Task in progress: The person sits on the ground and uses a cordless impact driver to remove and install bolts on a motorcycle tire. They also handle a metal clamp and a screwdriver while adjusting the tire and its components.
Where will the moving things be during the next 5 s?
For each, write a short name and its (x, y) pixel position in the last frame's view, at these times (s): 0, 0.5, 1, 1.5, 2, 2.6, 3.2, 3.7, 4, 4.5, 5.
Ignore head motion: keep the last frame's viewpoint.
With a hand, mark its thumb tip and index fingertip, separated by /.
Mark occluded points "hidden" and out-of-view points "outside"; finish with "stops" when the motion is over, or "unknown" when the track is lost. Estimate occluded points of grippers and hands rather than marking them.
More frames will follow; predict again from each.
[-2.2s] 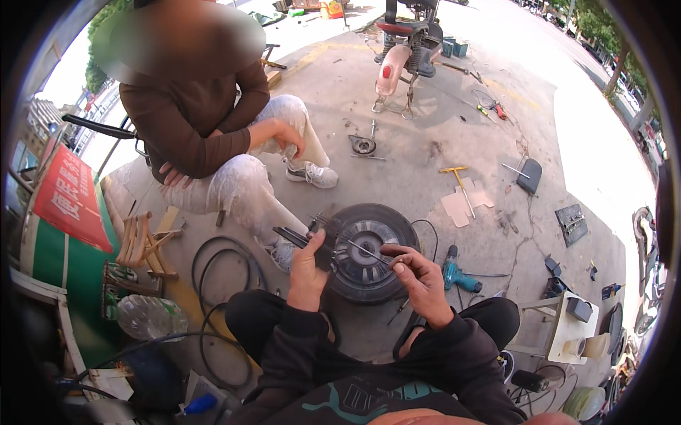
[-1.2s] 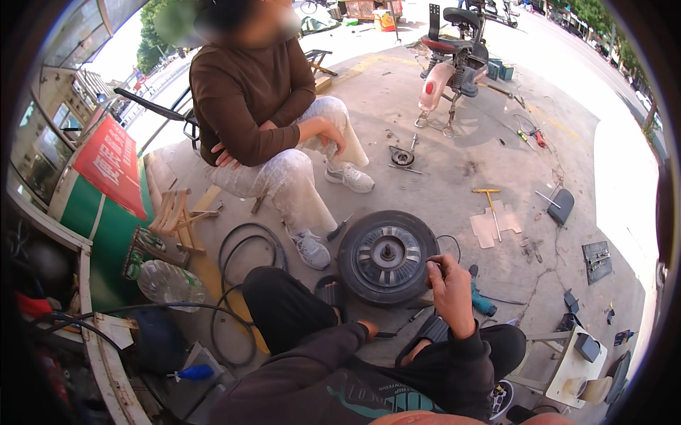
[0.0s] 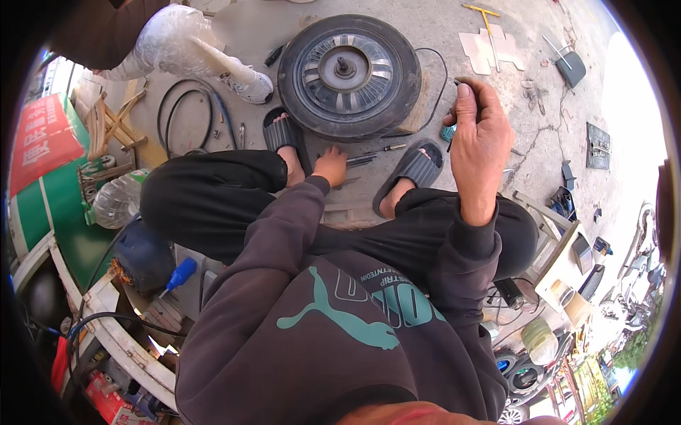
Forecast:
long metal hex key: (459, 83) (407, 93) (395, 91) (397, 94) (400, 96) (401, 100) (394, 104) hidden hidden hidden (419, 74)
left hand: (341, 164)/(342, 156) (306, 99)/(298, 109) (330, 102)/(299, 112) (330, 103)/(302, 111) (387, 140)/(385, 108) (382, 138)/(387, 105) (379, 140)/(384, 107) (368, 133)/(373, 100) (372, 133)/(377, 97) (378, 137)/(385, 103) (369, 129)/(387, 104)
right hand: (458, 87)/(457, 84) (402, 94)/(406, 92) (394, 93)/(397, 93) (394, 99)/(396, 99) (413, 98)/(428, 100) (407, 101)/(424, 111) (399, 106)/(415, 121) (390, 98)/(401, 108) (383, 98)/(388, 98) (387, 97)/(390, 98) (420, 80)/(423, 77)

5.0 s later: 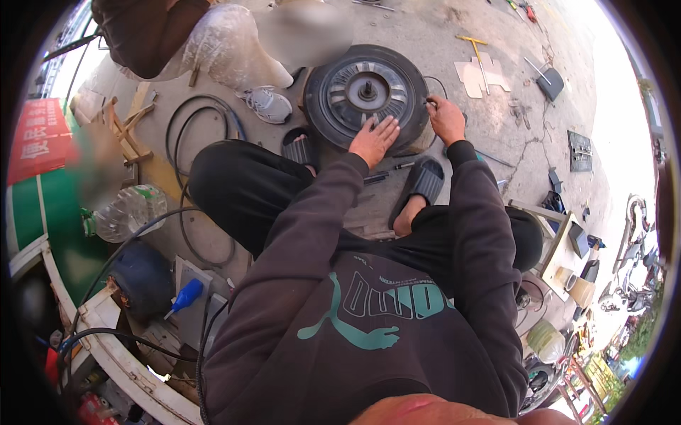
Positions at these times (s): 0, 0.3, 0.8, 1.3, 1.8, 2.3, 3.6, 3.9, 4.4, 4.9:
long metal hex key: (428, 101) (424, 95) (413, 95) (412, 93) (412, 91) (414, 95) stops
left hand: (382, 150)/(399, 127) (375, 151)/(398, 131) (375, 151)/(398, 132) (374, 162)/(397, 135) (361, 162)/(384, 128) (367, 166)/(392, 133) (375, 193)/(398, 171) (365, 236)/(366, 205) (380, 162)/(402, 129) (379, 163)/(402, 131)
right hand: (429, 105)/(430, 103) (422, 98)/(422, 95) (413, 97)/(412, 94) (411, 104)/(411, 104) (411, 94)/(424, 89) (410, 96)/(424, 97) (410, 98)/(430, 92) (405, 97)/(425, 91) (405, 99)/(427, 93) (407, 101)/(430, 95)

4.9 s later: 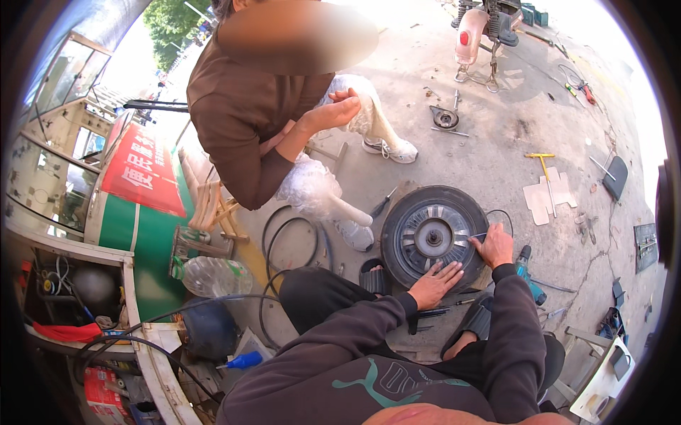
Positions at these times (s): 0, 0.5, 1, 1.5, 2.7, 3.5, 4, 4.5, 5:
long metal hex key: (477, 236) (477, 238) (468, 227) (435, 268) (436, 256) (445, 271) (446, 280) (445, 285) (441, 288)
left hand: (440, 298)/(462, 271) (439, 298)/(462, 272) (430, 298)/(446, 277) (428, 273)/(426, 266) (432, 271)/(434, 266) (440, 268)/(433, 274) (442, 271)/(439, 282) (440, 274)/(435, 281) (438, 281)/(433, 282)
right hand: (471, 239)/(493, 231) (471, 240)/(494, 229) (476, 232)/(477, 229) (443, 267)/(448, 266) (437, 266)/(439, 269) (452, 278)/(460, 290) (448, 281)/(458, 293) (444, 286)/(452, 300) (442, 289)/(448, 304)

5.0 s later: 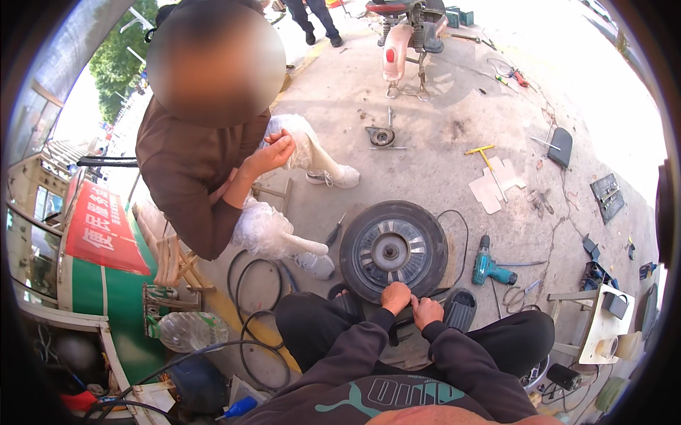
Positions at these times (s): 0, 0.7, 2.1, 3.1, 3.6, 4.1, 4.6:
long metal hex key: (411, 296) (409, 291) (415, 285) (366, 275) (363, 276) hidden hidden
left hand: (406, 291)/(402, 293) (405, 281)/(402, 293) (407, 274)/(410, 289) (367, 276)/(364, 274) (367, 276)/(365, 273) (374, 279)/(370, 281) (372, 279)/(369, 274)
right hand: (411, 297)/(421, 309) (411, 292)/(421, 304) (418, 286)/(431, 294) (407, 277)/(429, 257) (405, 278)/(427, 258) (407, 279)/(428, 261) (418, 272)/(437, 256)

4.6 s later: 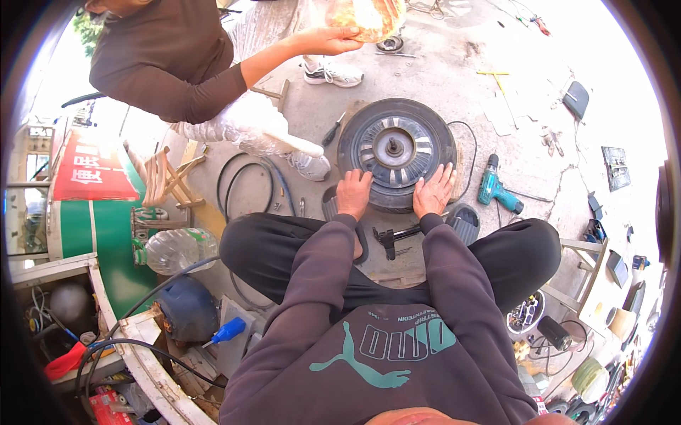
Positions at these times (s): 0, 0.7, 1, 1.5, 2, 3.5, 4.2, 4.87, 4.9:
left hand: (371, 182)/(369, 175) (375, 183)/(370, 182) (373, 182)/(367, 182) (370, 185)/(369, 183) (369, 178)/(365, 179) (359, 159)/(357, 157) (355, 163)/(355, 157) stops
right hand: (422, 179)/(443, 165) (440, 159)/(463, 163) (438, 157)/(461, 162) (440, 159)/(465, 163) (438, 156)/(461, 161) (438, 161)/(462, 163) (438, 162)/(461, 164) (440, 163)/(466, 164) (440, 163)/(466, 163)

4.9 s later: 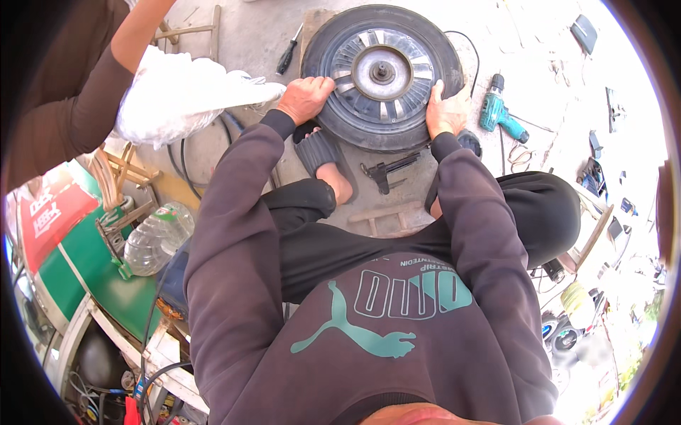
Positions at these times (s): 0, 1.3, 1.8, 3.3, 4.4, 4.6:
left hand: (326, 90)/(325, 87) (329, 50)/(323, 51) (326, 51)/(327, 47) (329, 57)/(326, 53) (356, 31)/(352, 30) (354, 32)/(352, 32)

